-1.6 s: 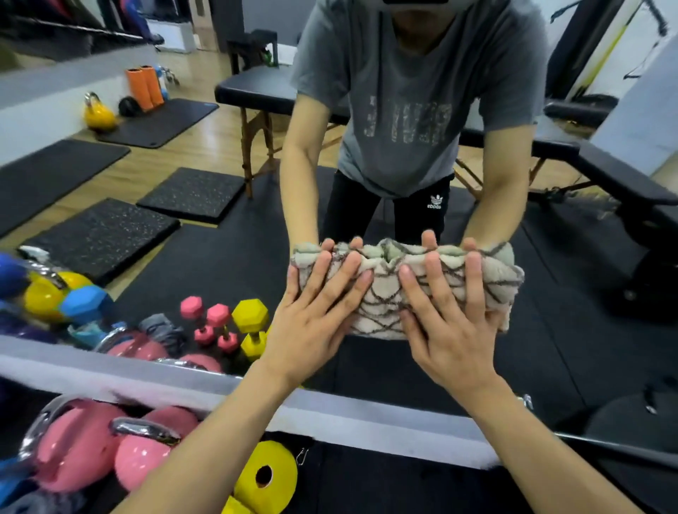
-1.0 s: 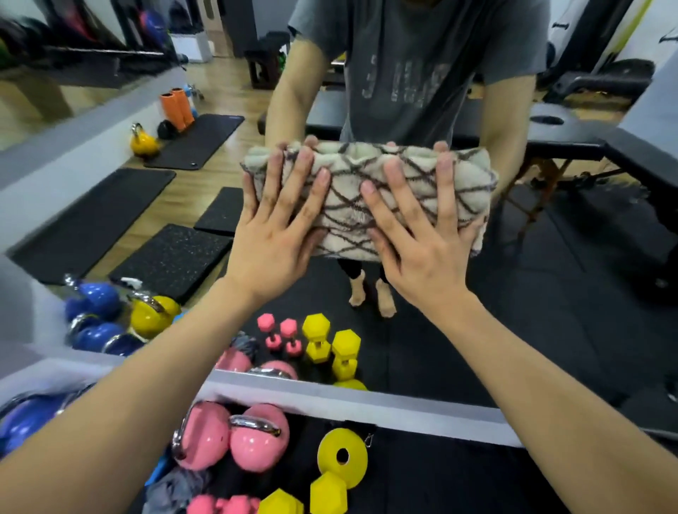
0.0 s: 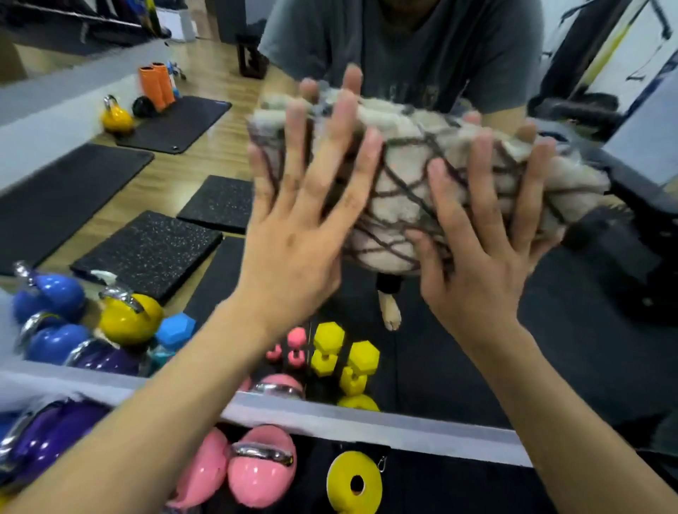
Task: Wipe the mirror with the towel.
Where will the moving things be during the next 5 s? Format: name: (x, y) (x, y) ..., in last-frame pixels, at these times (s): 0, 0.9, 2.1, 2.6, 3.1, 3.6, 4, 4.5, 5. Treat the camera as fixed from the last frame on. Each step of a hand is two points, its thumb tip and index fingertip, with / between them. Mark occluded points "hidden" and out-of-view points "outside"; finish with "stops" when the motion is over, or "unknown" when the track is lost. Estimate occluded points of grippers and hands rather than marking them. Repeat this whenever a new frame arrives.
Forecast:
beige towel with brown lattice pattern: (415, 185) (310, 353) (207, 336) outside outside outside outside outside outside
left hand: (326, 198)/(351, 123) (292, 355)/(293, 330) (172, 342)/(175, 321) outside outside outside outside outside outside
right hand: (419, 217)/(435, 160) (319, 368)/(316, 345) (222, 354)/(205, 330) outside (13, 311)/outside outside outside outside/(9, 297) outside

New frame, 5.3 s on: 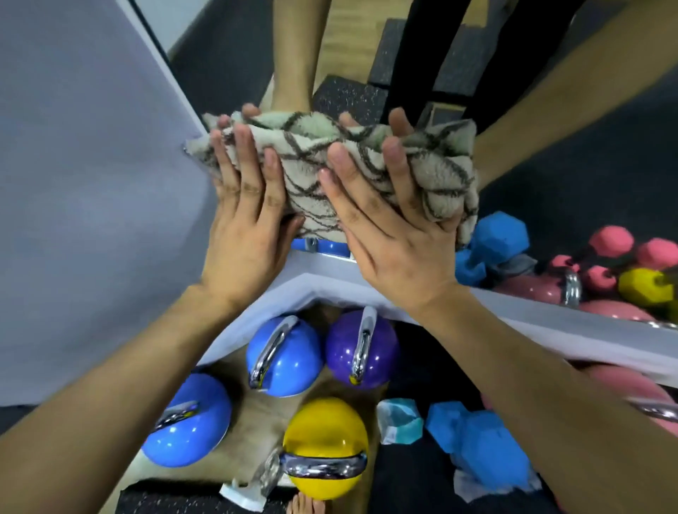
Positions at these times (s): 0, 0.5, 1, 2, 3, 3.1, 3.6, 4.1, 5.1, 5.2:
beige towel with brown lattice pattern: (331, 182) (332, 241) (576, 41) hidden hidden hidden outside outside outside outside
left hand: (295, 202)/(262, 143) (331, 256)/(290, 206) (496, 81)/outside unknown
right hand: (354, 207)/(326, 160) (358, 245)/(338, 217) (549, 121)/outside unknown

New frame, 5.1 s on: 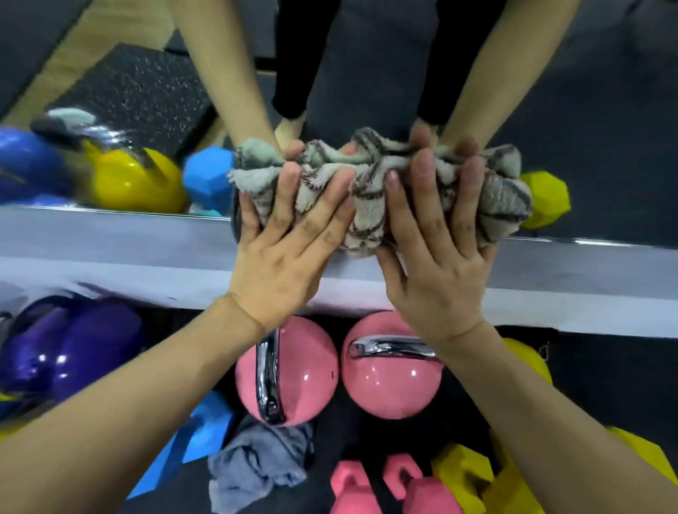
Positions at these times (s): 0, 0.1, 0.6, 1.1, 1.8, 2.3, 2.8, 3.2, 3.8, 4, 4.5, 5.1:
beige towel with brown lattice pattern: (376, 203) (386, 187) hidden (574, 162) hidden hidden outside hidden hidden outside outside hidden
left hand: (312, 221)/(341, 172) (316, 197)/(357, 137) unknown
right hand: (386, 223)/(402, 165) (409, 206)/(426, 130) unknown

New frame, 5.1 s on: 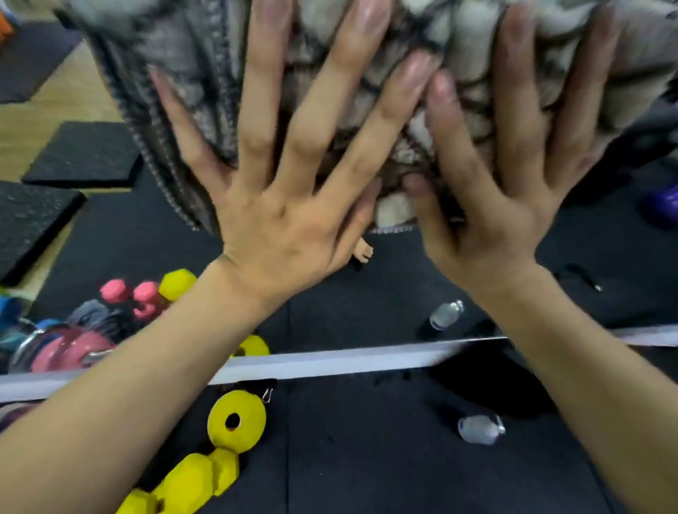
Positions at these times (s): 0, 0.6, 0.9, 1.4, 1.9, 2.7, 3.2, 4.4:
beige towel with brown lattice pattern: (387, 95) (358, 340) (361, 340) (609, 174) (453, 324) (647, 256) (605, 285) outside
left hand: (362, 163)/(389, 68) (348, 340)/(361, 331) (334, 342)/(364, 333) (560, 196)/(606, 137) (444, 330)/(455, 318) (625, 257)/(676, 231) (582, 295)/(626, 276) outside
right hand: (428, 158)/(439, 71) (377, 342)/(379, 333) (386, 342)/(382, 329) (654, 207)/outside (453, 336)/(477, 318) (653, 261)/outside (603, 298)/(635, 283) outside

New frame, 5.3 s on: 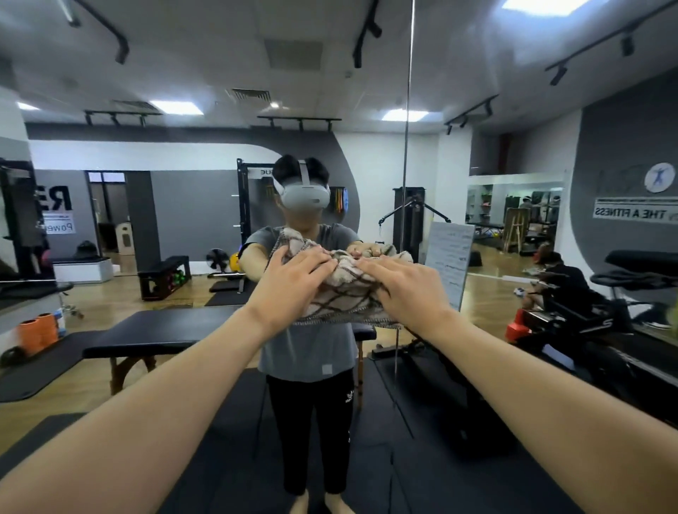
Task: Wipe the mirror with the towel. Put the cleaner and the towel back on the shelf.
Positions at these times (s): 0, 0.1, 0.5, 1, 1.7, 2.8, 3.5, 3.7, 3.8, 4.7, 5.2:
beige towel with brown lattice pattern: (344, 286) (347, 281) (438, 274) outside outside outside outside outside outside outside outside
left hand: (306, 286)/(327, 262) (307, 280)/(329, 252) (398, 256)/(425, 230) outside outside outside outside outside outside outside outside
right hand: (381, 281)/(361, 266) (382, 270)/(364, 257) (495, 262)/(470, 240) outside outside outside outside outside outside outside outside

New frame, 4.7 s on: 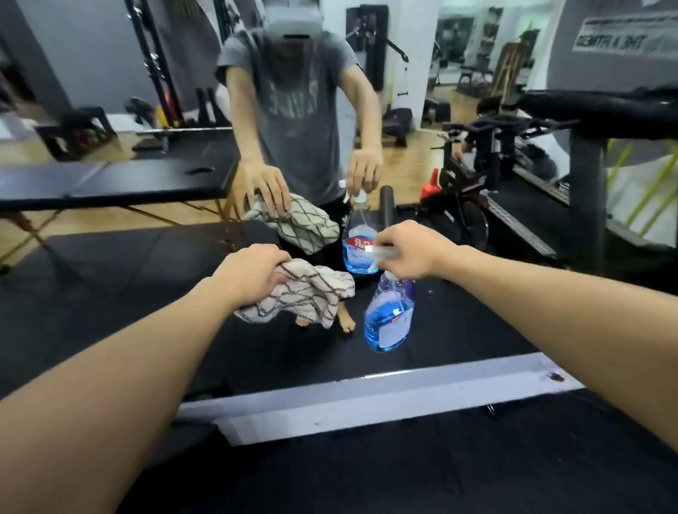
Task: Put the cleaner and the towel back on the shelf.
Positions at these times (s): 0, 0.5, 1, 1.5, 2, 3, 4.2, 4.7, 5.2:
beige towel with brown lattice pattern: (302, 294) outside outside hidden hidden hidden hidden hidden hidden
spray bottle of blue glass cleaner: (389, 309) (192, 300) outside outside hidden hidden hidden hidden hidden
left hand: (289, 275)/(292, 263) outside unknown
right hand: (381, 265)/(388, 261) (132, 249)/(144, 236) outside unknown

